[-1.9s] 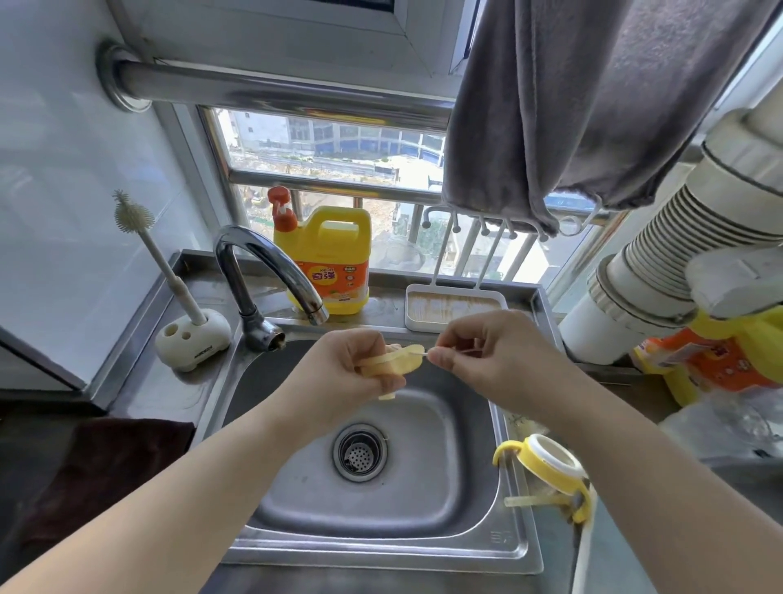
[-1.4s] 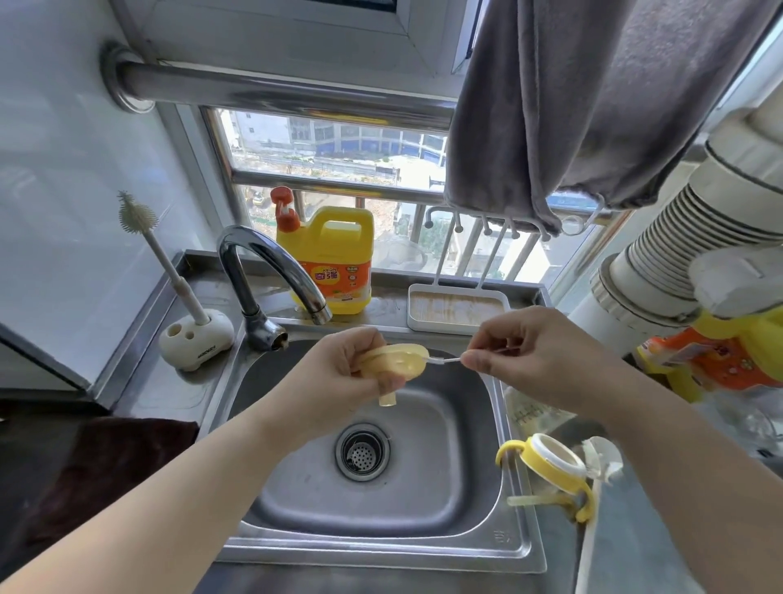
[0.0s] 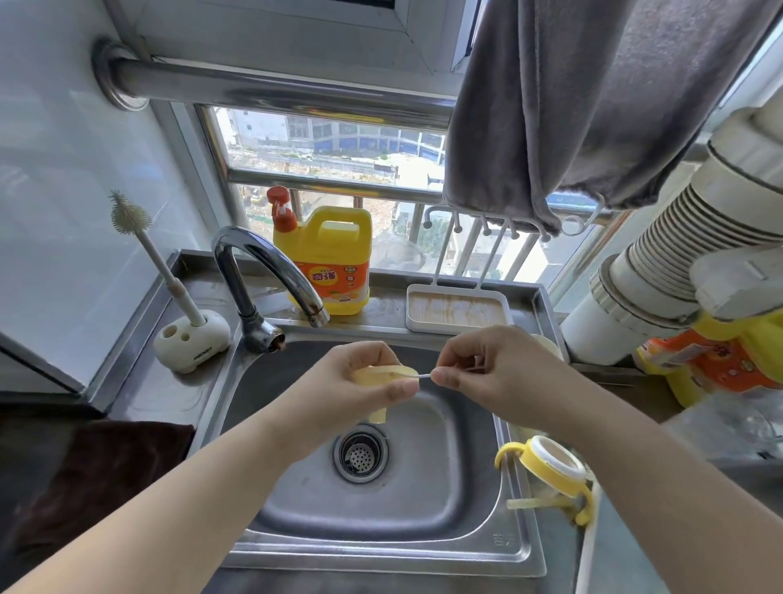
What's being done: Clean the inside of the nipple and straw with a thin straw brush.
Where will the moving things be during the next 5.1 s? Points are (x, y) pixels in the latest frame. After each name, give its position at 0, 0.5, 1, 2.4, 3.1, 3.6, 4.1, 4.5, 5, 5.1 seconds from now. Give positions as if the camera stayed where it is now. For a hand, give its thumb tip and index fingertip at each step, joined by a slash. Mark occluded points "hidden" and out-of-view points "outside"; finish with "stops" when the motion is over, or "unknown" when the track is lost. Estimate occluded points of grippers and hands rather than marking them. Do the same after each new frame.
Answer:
yellow silicone bottle nipple: (384, 377) (407, 380) (409, 373) (403, 383) (413, 384) (405, 370) (408, 367) (401, 368) (423, 370) (423, 372)
thin white straw brush: (429, 376) (434, 373) (450, 368) (437, 379) (455, 370) (447, 367) (449, 364) stops
left hand: (423, 390)/(407, 386) (415, 383)/(414, 385) (408, 382)/(407, 381) (432, 400)/(416, 392) (422, 402)/(414, 401) (425, 391)/(424, 375) (425, 392)/(434, 379) (434, 397)/(430, 375) (427, 383)/(429, 379) (425, 385)/(426, 384)
right hand: (429, 370)/(438, 381) (431, 372)/(438, 381) (452, 364)/(457, 376) (433, 374)/(446, 388) (450, 366)/(463, 380) (447, 364)/(455, 378) (450, 362)/(460, 378) stops

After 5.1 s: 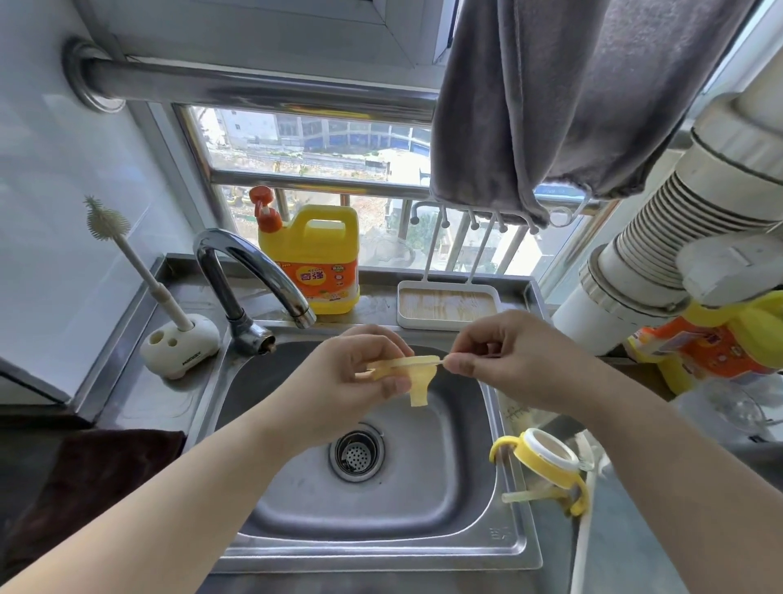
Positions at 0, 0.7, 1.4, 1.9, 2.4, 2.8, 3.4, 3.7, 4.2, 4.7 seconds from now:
yellow silicone bottle nipple: (410, 371) (399, 367) (394, 384) (376, 370) (385, 383) (383, 388) (373, 389) (380, 394) (426, 406) (513, 466)
thin white straw brush: (442, 363) (461, 335) (448, 342) (428, 393) (422, 374) (415, 378) (413, 400) (415, 408) (445, 400) (608, 503)
left hand: (411, 384)/(413, 383) (395, 392)/(408, 390) (399, 371)/(417, 362) (398, 392)/(402, 334) (406, 403)/(420, 350) (403, 392)/(415, 348) (394, 399)/(404, 351) (394, 399)/(407, 353) (425, 411)/(442, 376) (496, 469)/(498, 447)
right hand: (441, 358)/(451, 371) (425, 349)/(438, 373) (409, 371)/(414, 377) (437, 373)/(427, 381) (432, 358)/(430, 373) (415, 364)/(421, 375) (415, 391)/(415, 403) (419, 397)/(418, 411) (446, 389)/(444, 397) (617, 517)/(613, 531)

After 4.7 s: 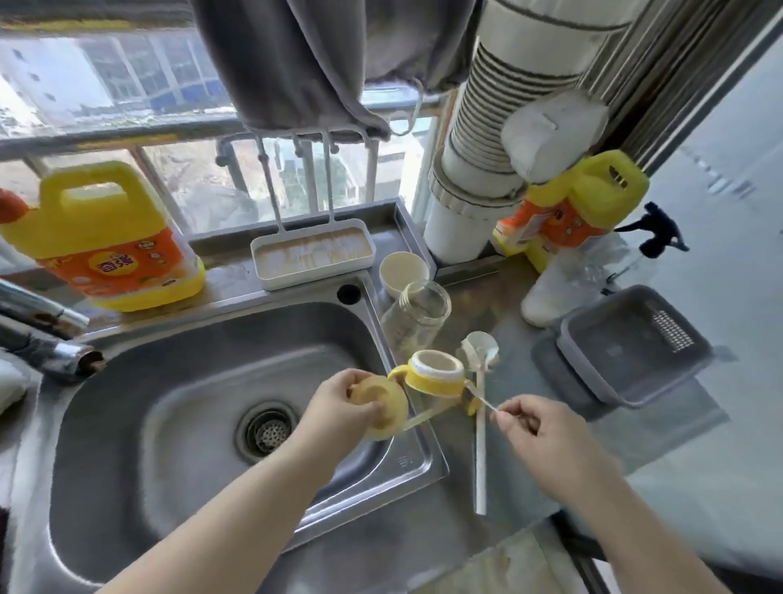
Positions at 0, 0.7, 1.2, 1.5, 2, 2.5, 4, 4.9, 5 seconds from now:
yellow silicone bottle nipple: (380, 405) (475, 421) (460, 415) (460, 415) (424, 439) (444, 427) (422, 433) stops
thin white straw brush: (485, 402) (516, 433) (481, 414) (491, 417) (453, 432) (465, 420) (180, 351) (195, 340) (196, 333)
pale yellow bottle straw: (425, 416) (422, 412) (421, 409) (415, 413) (405, 419) (379, 413) (72, 386) (70, 384) (79, 380)
left hand: (384, 406)/(382, 385) (465, 423)/(458, 412) (424, 413)/(414, 408) (402, 414)/(405, 418) (383, 427)/(383, 440) (355, 428)/(356, 437) (126, 374)/(158, 362) (143, 371)/(146, 358) (150, 371)/(145, 361)
right hand: (494, 411)/(491, 426) (523, 447)/(518, 456) (486, 428)/(480, 437) (495, 430)/(489, 439) (428, 431)/(451, 422) (455, 423)/(465, 429) (192, 328)/(190, 339) (211, 329)/(209, 340) (215, 324)/(212, 334)

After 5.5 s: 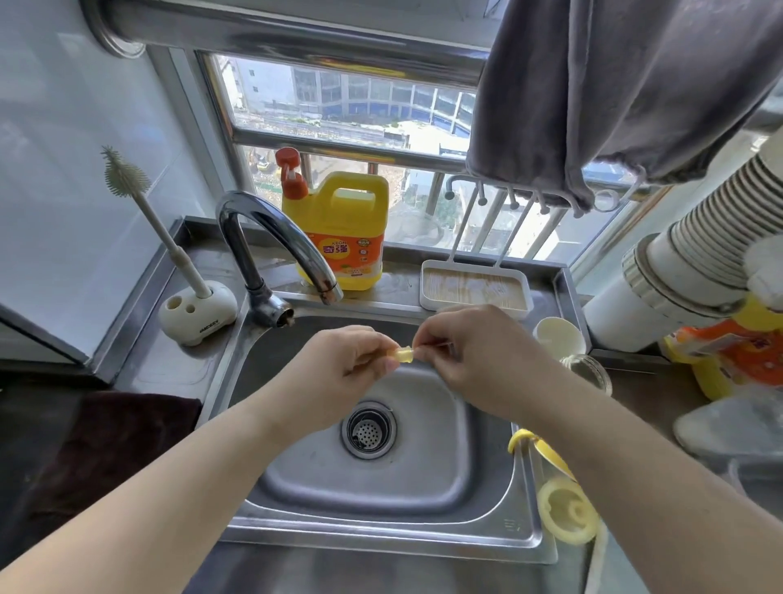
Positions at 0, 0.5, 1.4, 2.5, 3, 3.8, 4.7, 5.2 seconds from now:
thin white straw brush: (418, 352) (432, 337) (435, 363) (456, 343) (465, 341) (451, 355) (456, 356) (497, 351)
pale yellow bottle straw: (394, 356) (398, 349) (407, 361) (416, 351) (426, 354) (429, 358) (428, 364) (385, 362)
left hand: (396, 359)/(400, 360) (400, 347)/(386, 365) (399, 364)/(403, 374) (408, 349)/(409, 369) (414, 352)/(413, 370) (422, 359)/(418, 377) (425, 366)/(427, 378) (379, 375)/(405, 366)
right hand: (413, 350)/(410, 356) (442, 333)/(436, 341) (453, 355)/(448, 361) (465, 340)/(463, 351) (476, 323)/(482, 350) (455, 337)/(464, 361) (457, 336)/(463, 358) (523, 339)/(531, 367)

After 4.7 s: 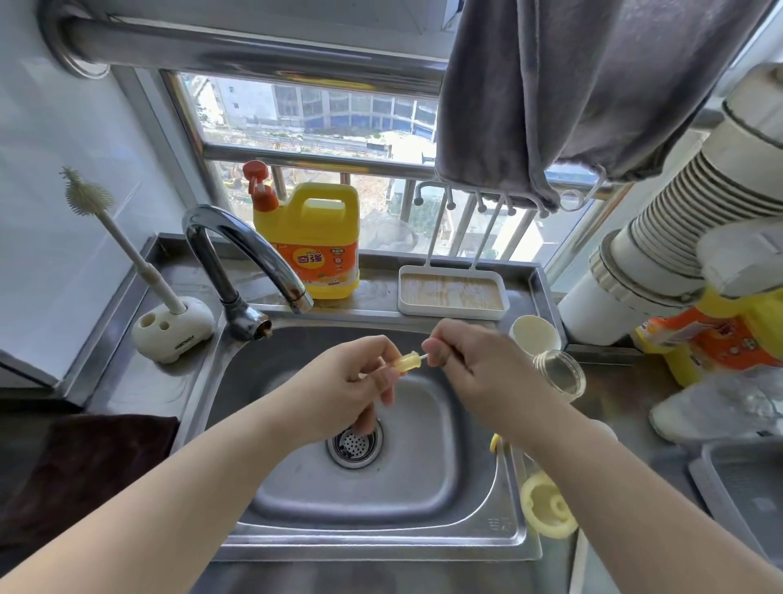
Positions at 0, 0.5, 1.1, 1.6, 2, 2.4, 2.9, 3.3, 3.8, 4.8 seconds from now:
thin white straw brush: (425, 356) (466, 350) (444, 365) (437, 361) (434, 363) (429, 372) (417, 356) (405, 359) (419, 357) (419, 367)
pale yellow bottle straw: (399, 366) (357, 367) (362, 368) (374, 364) (373, 366) (370, 370) (386, 371) (391, 363) (386, 361) (394, 369)
left hand: (396, 368)/(398, 380) (352, 381)/(376, 370) (359, 380)/(340, 403) (378, 369)/(373, 371) (364, 370)/(374, 369) (366, 373)/(378, 366) (375, 369)/(382, 380) (380, 364)/(385, 373) (380, 362)/(382, 381) (384, 362)/(387, 393)
right hand: (424, 336)/(432, 359) (491, 337)/(500, 364) (469, 354)/(477, 386) (465, 347)/(475, 372) (457, 345)/(471, 369) (451, 349)/(468, 369) (425, 329)/(434, 354) (410, 338)/(420, 360) (432, 338)/(444, 366) (442, 368)/(434, 374)

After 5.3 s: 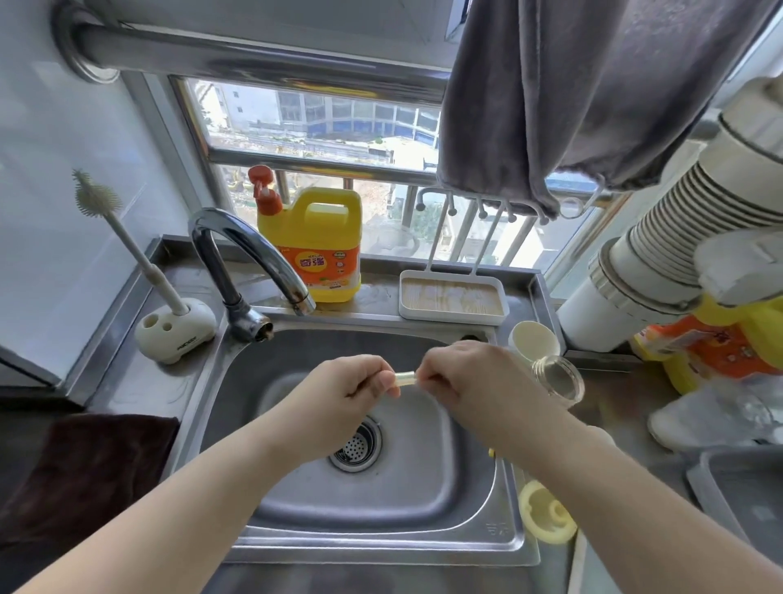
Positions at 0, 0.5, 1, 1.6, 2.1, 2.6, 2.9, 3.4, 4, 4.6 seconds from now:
thin white straw brush: (416, 377) (429, 378) (427, 385) (483, 390) (491, 400) (483, 388) (486, 404) (479, 397) (512, 405) (544, 439)
pale yellow bottle straw: (400, 380) (405, 381) (409, 391) (453, 400) (457, 407) (453, 394) (470, 404) (468, 397) (482, 413) (533, 437)
left hand: (390, 373)/(396, 400) (398, 381)/(406, 396) (402, 396)/(404, 408) (447, 405)/(451, 418) (450, 404)/(452, 418) (441, 396)/(450, 399) (453, 396)/(456, 421) (456, 389)/(457, 407) (479, 407)/(469, 406) (526, 426)/(516, 429)
right hand: (426, 381)/(427, 388) (440, 383)/(434, 388) (437, 377)/(438, 395) (494, 381)/(491, 403) (497, 389)/(497, 404) (493, 385)/(491, 399) (492, 400)/(494, 412) (487, 388)/(484, 400) (522, 396)/(519, 407) (544, 431)/(542, 443)

